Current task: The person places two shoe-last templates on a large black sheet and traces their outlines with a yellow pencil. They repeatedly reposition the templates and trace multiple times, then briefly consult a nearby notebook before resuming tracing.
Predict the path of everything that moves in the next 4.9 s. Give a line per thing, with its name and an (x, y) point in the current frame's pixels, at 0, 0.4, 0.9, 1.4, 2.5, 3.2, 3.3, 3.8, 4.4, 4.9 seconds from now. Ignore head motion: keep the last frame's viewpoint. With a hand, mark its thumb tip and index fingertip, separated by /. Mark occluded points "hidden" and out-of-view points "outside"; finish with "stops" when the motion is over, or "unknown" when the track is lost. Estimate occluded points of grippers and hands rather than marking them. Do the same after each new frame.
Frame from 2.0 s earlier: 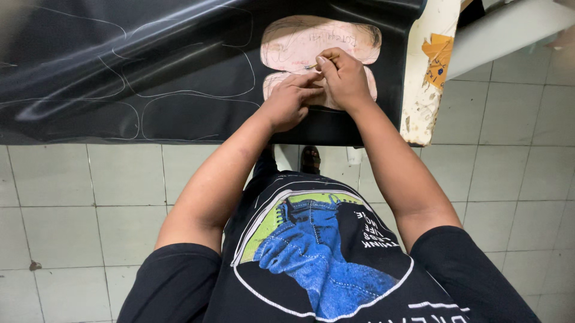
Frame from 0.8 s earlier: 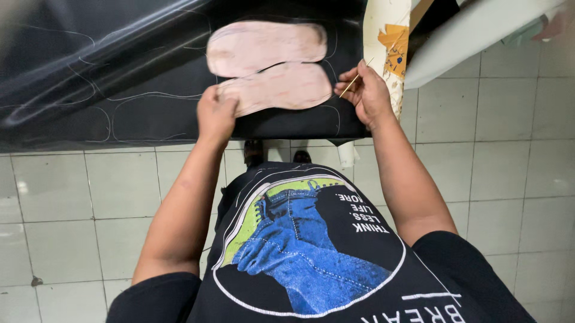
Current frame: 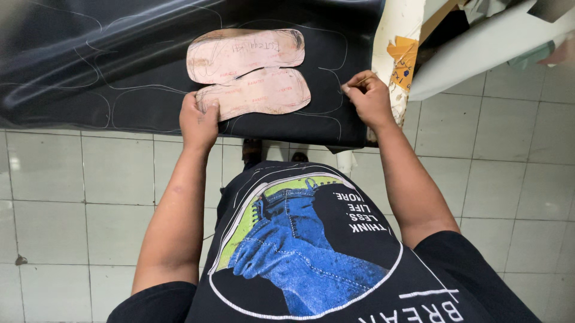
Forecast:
pink double-sole template: (249, 72) (249, 71) (249, 74) (211, 138) (52, 187) (15, 124) (3, 116) outside outside outside
thin yellow pencil: (358, 83) (365, 52) (367, 54) (355, 100) (240, 65) (234, 45) (202, 53) (124, 72) (122, 39) (112, 30)
left hand: (214, 102)/(204, 93) (214, 102)/(204, 93) (215, 106)/(205, 97) (201, 185)/(197, 175) (73, 240)/(66, 233) (39, 182)/(30, 174) (28, 177)/(18, 169) outside outside outside
right hand: (345, 87)/(350, 84) (357, 52)/(358, 48) (360, 53)/(363, 50) (343, 105)/(342, 101) (228, 69)/(231, 65) (221, 47)/(224, 44) (190, 60)/(191, 55) (113, 79)/(114, 74) (111, 43)/(114, 41) (101, 35)/(102, 32)

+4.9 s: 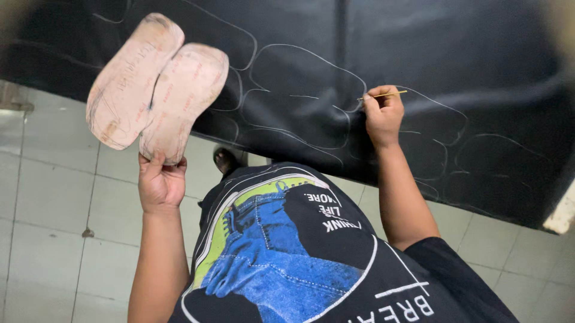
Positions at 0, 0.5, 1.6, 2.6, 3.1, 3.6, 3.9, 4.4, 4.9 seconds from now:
pink double-sole template: (156, 87) (93, 94) (23, 124) outside outside outside outside outside outside
thin yellow pencil: (384, 94) (255, 80) (254, 43) (131, 33) outside outside outside outside outside
left hand: (161, 152)/(148, 140) (118, 158)/(107, 146) (83, 181)/(73, 174) (12, 171)/(12, 160) (14, 139)/(15, 127) (31, 115)/(30, 107) outside outside outside
right hand: (367, 94)/(370, 92) (244, 88)/(243, 83) (240, 49)/(242, 45) (124, 40)/(120, 37) outside outside outside outside outside

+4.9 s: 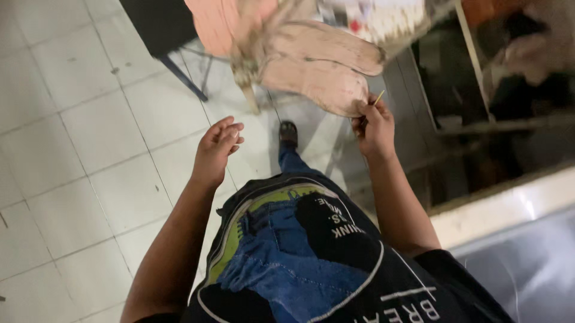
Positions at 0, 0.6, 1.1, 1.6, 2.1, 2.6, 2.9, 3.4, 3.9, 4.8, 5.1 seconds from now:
pink double-sole template: (320, 65) outside outside outside outside outside outside outside outside outside outside
thin yellow pencil: (376, 100) outside (276, 13) outside (272, 4) (277, 19) outside (289, 36) (288, 38) hidden hidden
tan double-sole template marked 40: hidden hidden outside outside outside outside outside (229, 15) (208, 26) (201, 19) (207, 16)
left hand: (234, 134)/(233, 122) outside outside outside outside outside outside outside outside outside outside
right hand: (362, 104)/(362, 101) outside (268, 11)/(266, 20) outside (300, 9)/(303, 15) (264, 16)/(278, 20) outside (271, 40)/(276, 34) (270, 33)/(288, 39) outside outside

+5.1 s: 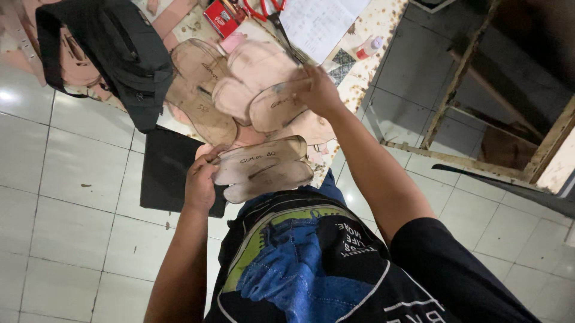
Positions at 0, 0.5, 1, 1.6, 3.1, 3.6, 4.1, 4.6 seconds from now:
pink double-sole template: (252, 76) (238, 80) stops
thin yellow pencil: hidden (314, 91) (338, 95) hidden hidden hidden hidden hidden
tan double-sole template marked 37: (289, 111) (293, 104) (274, 106) (255, 108) stops
tan double-sole template marked 40: (262, 169) (257, 156) (289, 123) (311, 103) (313, 115) (310, 113) stops
left hand: (216, 165)/(223, 156) (202, 155)/(206, 149) (249, 141)/(251, 125) (280, 131)/(278, 122) (283, 127)/(277, 122) (278, 126)/(272, 122) stops
right hand: (291, 92)/(301, 57) (309, 92)/(309, 95) (325, 103)/(330, 88) (324, 116)/(324, 108) (309, 51)/(310, 25) (308, 40)/(319, 6) (305, 43)/(322, 2) (306, 41)/(319, 6)

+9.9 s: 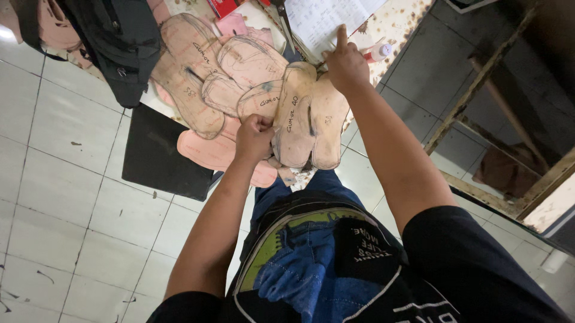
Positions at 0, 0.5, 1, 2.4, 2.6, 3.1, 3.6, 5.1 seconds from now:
tan double-sole template marked 37: (260, 99) (260, 99) (260, 99) (260, 99) (260, 99) (260, 99) (260, 99) (283, 123)
tan double-sole template marked 40: (310, 116) (310, 116) (309, 116) (311, 117) (311, 117) (311, 117) (311, 117) (211, 134)
left hand: (278, 124)/(270, 120) (279, 125)/(270, 120) (277, 126)/(268, 121) (280, 125)/(270, 121) (280, 125)/(269, 122) (280, 125)/(270, 122) (280, 125)/(271, 119) (172, 144)/(175, 140)
right hand: (318, 52)/(326, 56) (313, 50)/(331, 14) (322, 56)/(343, 14) (322, 56)/(345, 15) (321, 58)/(346, 19) (320, 56)/(345, 16) (325, 58)/(347, 17) (328, 111)/(338, 112)

